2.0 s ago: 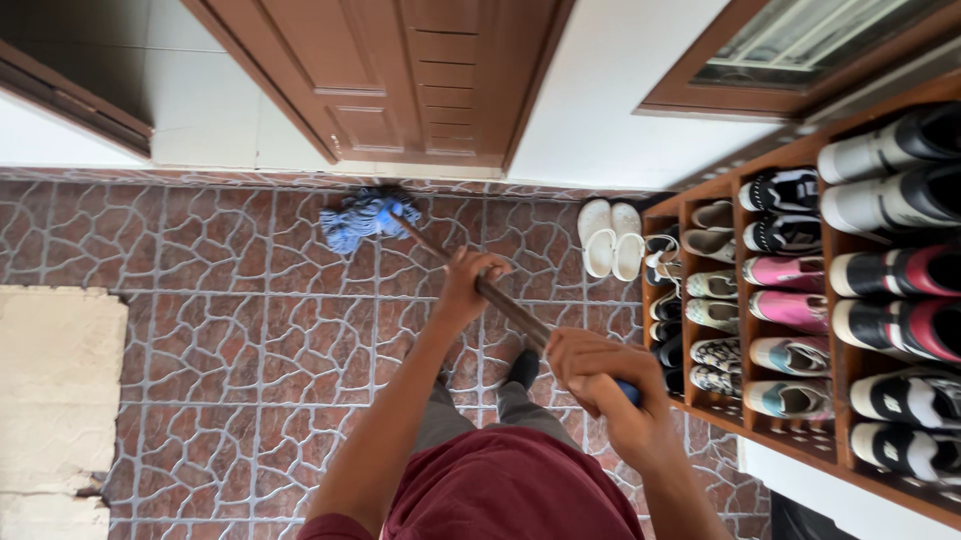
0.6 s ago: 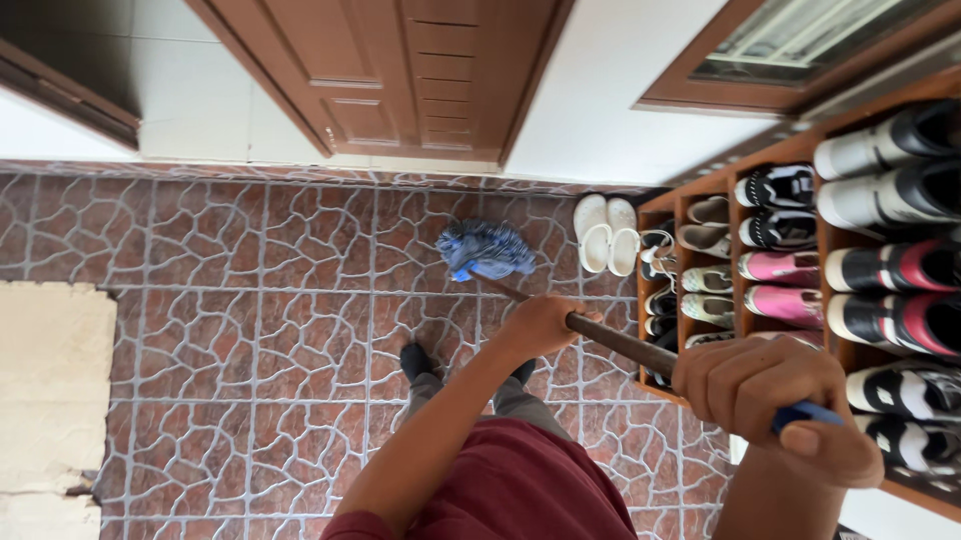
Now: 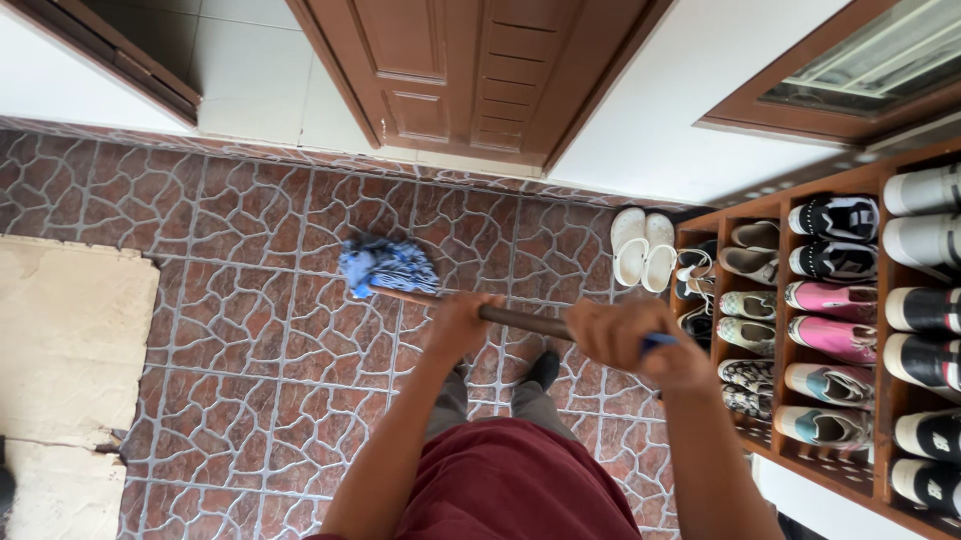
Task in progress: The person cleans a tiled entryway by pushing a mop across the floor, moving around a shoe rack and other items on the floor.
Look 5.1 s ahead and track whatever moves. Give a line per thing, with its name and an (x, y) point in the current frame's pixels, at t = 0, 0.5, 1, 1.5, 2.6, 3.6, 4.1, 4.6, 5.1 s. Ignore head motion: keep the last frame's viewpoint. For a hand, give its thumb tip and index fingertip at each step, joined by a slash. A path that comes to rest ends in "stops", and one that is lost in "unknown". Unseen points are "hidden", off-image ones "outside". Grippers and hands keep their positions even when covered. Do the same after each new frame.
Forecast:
blue string mop with wooden handle: (420, 299) (364, 295) (472, 257) (643, 284) (504, 302) (339, 288) (498, 270) (688, 306) (696, 321)
left hand: (496, 308)/(498, 302) (434, 291)/(423, 300) (535, 271)/(529, 270) (693, 329)/(671, 331) (598, 338)/(592, 340) (424, 292)/(415, 296) (571, 297)/(568, 292) (733, 369)/(721, 368) (723, 380)/(683, 378)
right hand: (652, 362)/(644, 373) (519, 347)/(529, 362) (671, 361)/(681, 386) (830, 458)/(828, 445) (814, 478)/(798, 454) (494, 316)/(495, 334) (741, 356)/(734, 399) (949, 486)/(916, 493) (888, 536)/(890, 539)

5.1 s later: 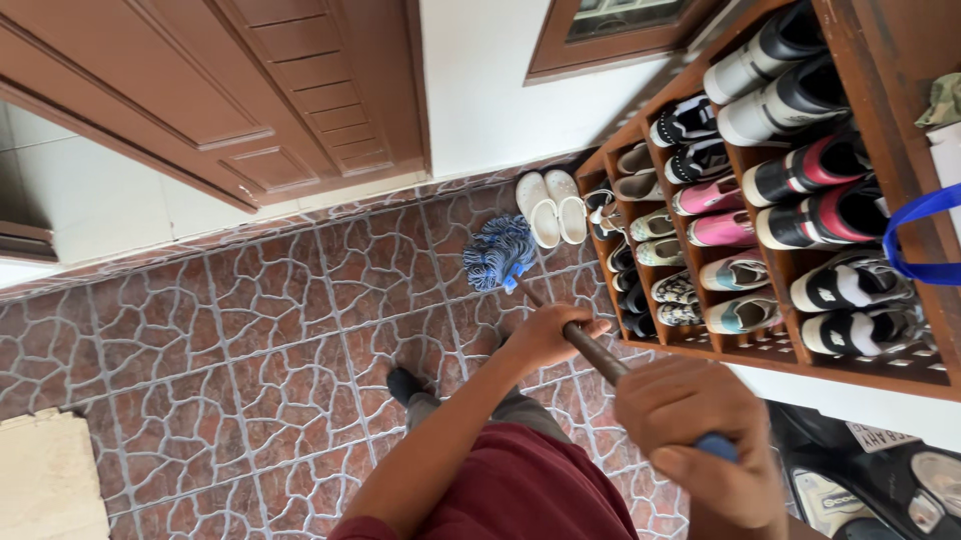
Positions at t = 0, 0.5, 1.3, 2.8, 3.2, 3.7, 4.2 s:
blue string mop with wooden handle: (535, 297) (401, 333) (218, 393) (523, 293) (443, 326) (291, 374) (166, 400)
left hand: (604, 329)/(575, 339) (506, 339)/(494, 344) (321, 346)/(317, 350) (588, 324)/(564, 335) (555, 338)/(532, 352) (421, 354)/(410, 370) (284, 372)/(285, 375)
right hand: (669, 470)/(689, 464) (628, 412)/(630, 428) (351, 358)/(357, 382) (544, 470)/(581, 465) outside/(671, 519) (542, 463)/(557, 441) (276, 418)/(297, 423)

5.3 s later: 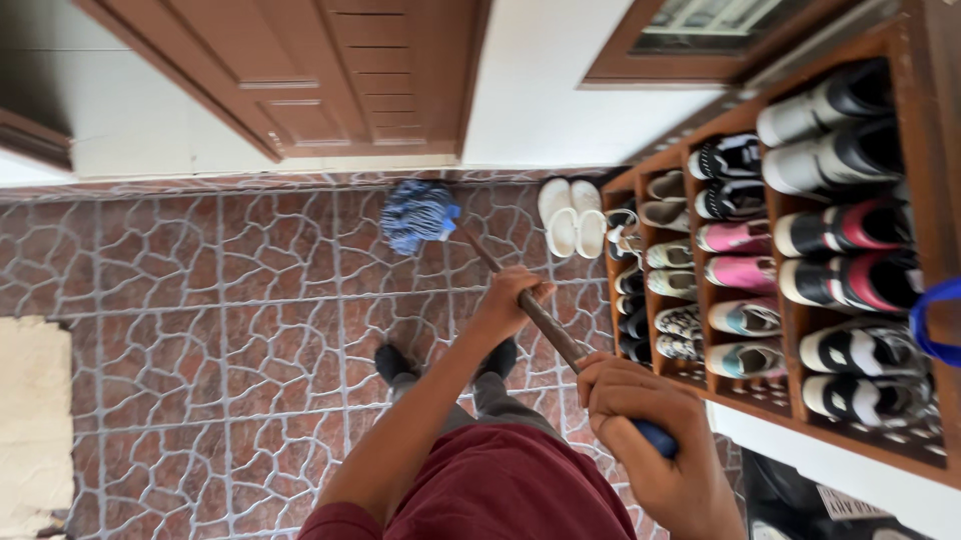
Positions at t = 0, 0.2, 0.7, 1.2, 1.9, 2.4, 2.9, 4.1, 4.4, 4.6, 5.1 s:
blue string mop with wooden handle: (486, 258) (556, 269) (564, 312) (392, 393) (215, 444) (365, 416) (601, 405) (320, 340) (168, 330) (104, 322) (106, 313)
left hand: (552, 287)/(539, 291) (608, 311)/(581, 317) (621, 347)/(587, 358) (506, 404)/(505, 397) (319, 396)/(318, 390) (463, 388)/(465, 387) (660, 412)/(655, 412) (441, 340)/(445, 339) (309, 310)/(313, 315) (247, 296)/(239, 303) (244, 290)/(231, 286)
right hand: (605, 424)/(606, 423) (647, 443)/(649, 438) outside outside (354, 495)/(373, 519) outside outside (591, 484)/(596, 459) (309, 418)/(330, 414) (214, 378)/(226, 382) (242, 321)/(243, 341)

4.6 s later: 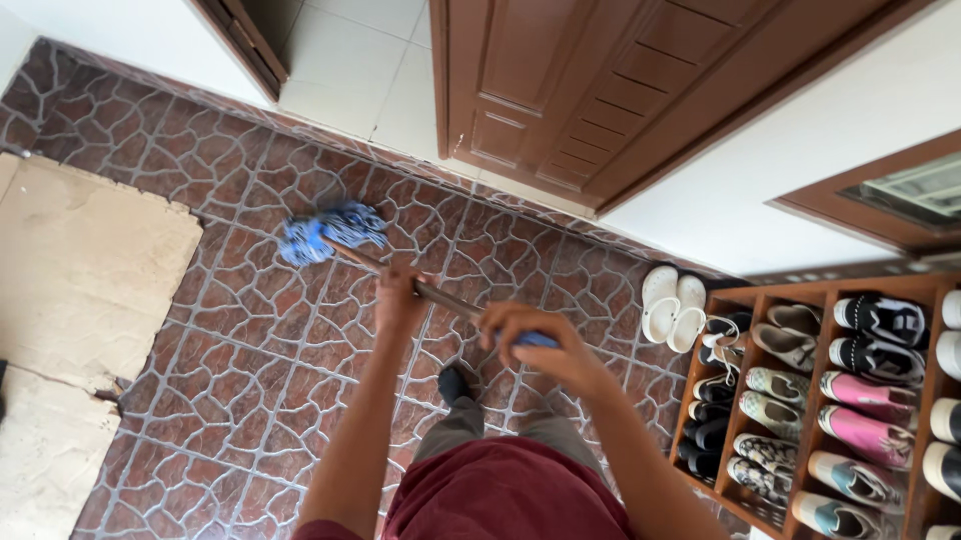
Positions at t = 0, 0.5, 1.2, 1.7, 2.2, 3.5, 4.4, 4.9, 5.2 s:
blue string mop with wooden handle: (368, 261) (360, 251) (662, 258) (736, 272) (638, 246) (378, 149) (703, 227) (640, 220) (528, 193)
left hand: (437, 277)/(423, 279) (440, 272)/(427, 263) (710, 297)/(722, 289) (783, 312)/(743, 332) (709, 300)/(677, 309) (438, 191)/(441, 189) (724, 287)/(697, 299) (698, 279)/(676, 292) (596, 241)/(587, 247)
right hand: (518, 357)/(510, 362) (491, 308)/(484, 324) (939, 320)/(939, 362) outside outside (531, 176)/(529, 196) (877, 296)/(886, 307) outside (809, 277)/(800, 288)

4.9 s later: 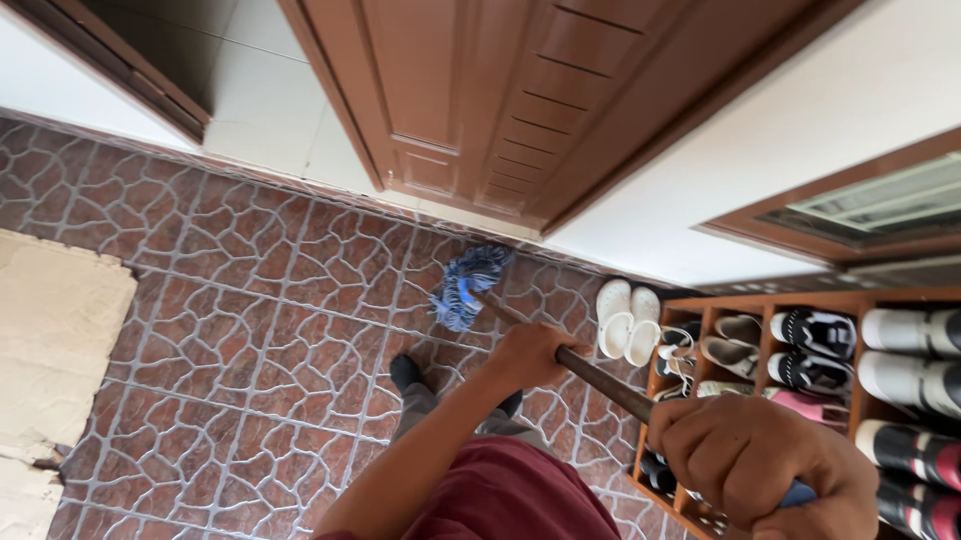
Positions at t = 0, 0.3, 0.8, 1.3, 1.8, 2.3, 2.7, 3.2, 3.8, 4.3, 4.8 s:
blue string mop with wooden handle: (505, 312) (394, 284) (229, 238) (223, 233) (363, 260) (568, 331) (577, 340) (427, 285) (237, 221) (198, 208) (307, 232)
left hand: (589, 350)/(573, 360) (491, 310)/(488, 312) (312, 264)/(303, 245) (308, 259)/(289, 231) (443, 279)/(448, 276) (625, 358)/(598, 368) (637, 363)/(615, 375) (517, 311)/(500, 322) (332, 258)/(326, 239) (290, 248)/(274, 220) (399, 256)/(403, 246)
right hand: outside/(773, 520) (623, 419)/(629, 417) (333, 294)/(335, 306) (340, 260)/(344, 284) (526, 334)/(540, 351) (733, 523)/(746, 497) outside (671, 446)/(664, 446) (363, 266)/(369, 283) (316, 242)/(315, 268) (478, 271)/(481, 298)

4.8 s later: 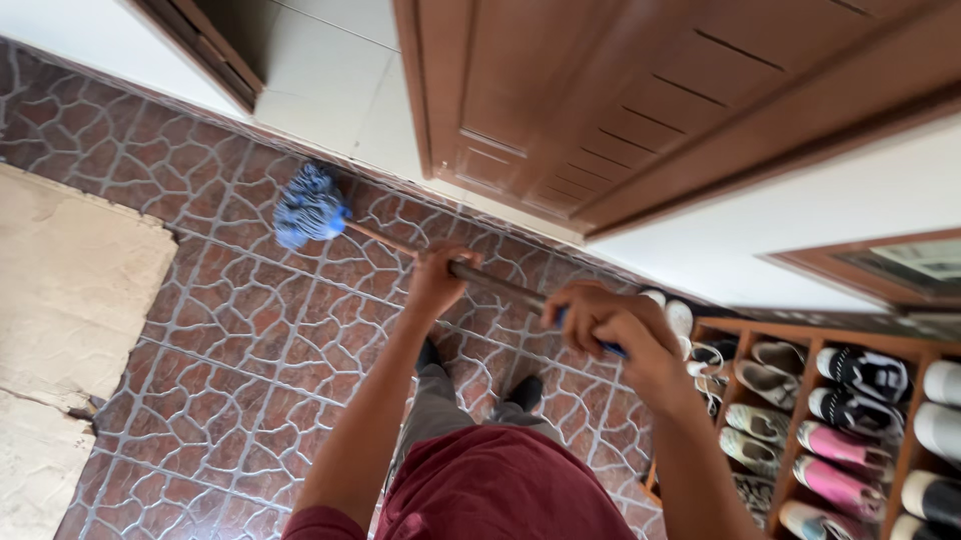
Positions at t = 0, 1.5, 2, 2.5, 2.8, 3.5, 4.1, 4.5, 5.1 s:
blue string mop with wooden handle: (398, 245) (519, 301) (350, 222) (281, 196) (303, 206) (557, 330) (629, 386) (515, 402) (287, 452)
left hand: (468, 266)/(473, 257) (591, 341)/(571, 347) (429, 255)/(419, 256) (355, 233)/(352, 209) (381, 237)/(374, 216) (602, 342)/(601, 344) (672, 384)/(648, 392) (604, 393)/(588, 396) (395, 401)/(398, 385)
right hand: (606, 324)/(604, 350) outside/(783, 522) (507, 324)/(521, 335) (377, 250)/(391, 276) (456, 256)/(474, 283) (771, 537)/(766, 529) outside outside (520, 529)/(525, 524)

